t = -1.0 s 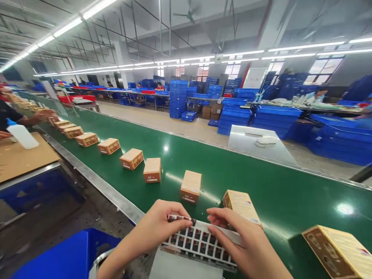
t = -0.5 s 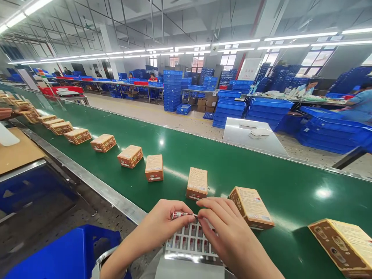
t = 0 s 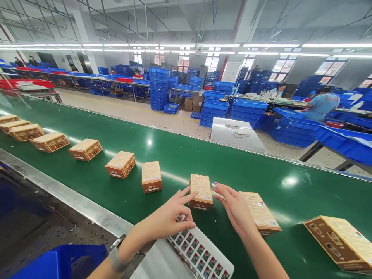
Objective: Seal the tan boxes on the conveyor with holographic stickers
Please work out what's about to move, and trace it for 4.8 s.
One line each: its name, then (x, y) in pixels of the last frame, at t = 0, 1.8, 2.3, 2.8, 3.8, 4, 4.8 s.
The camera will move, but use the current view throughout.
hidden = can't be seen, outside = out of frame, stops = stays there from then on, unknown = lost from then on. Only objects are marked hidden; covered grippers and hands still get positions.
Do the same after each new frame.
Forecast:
white sheet of holographic stickers: (201, 253) hidden hidden (209, 252) (252, 275) (265, 273) (220, 241)

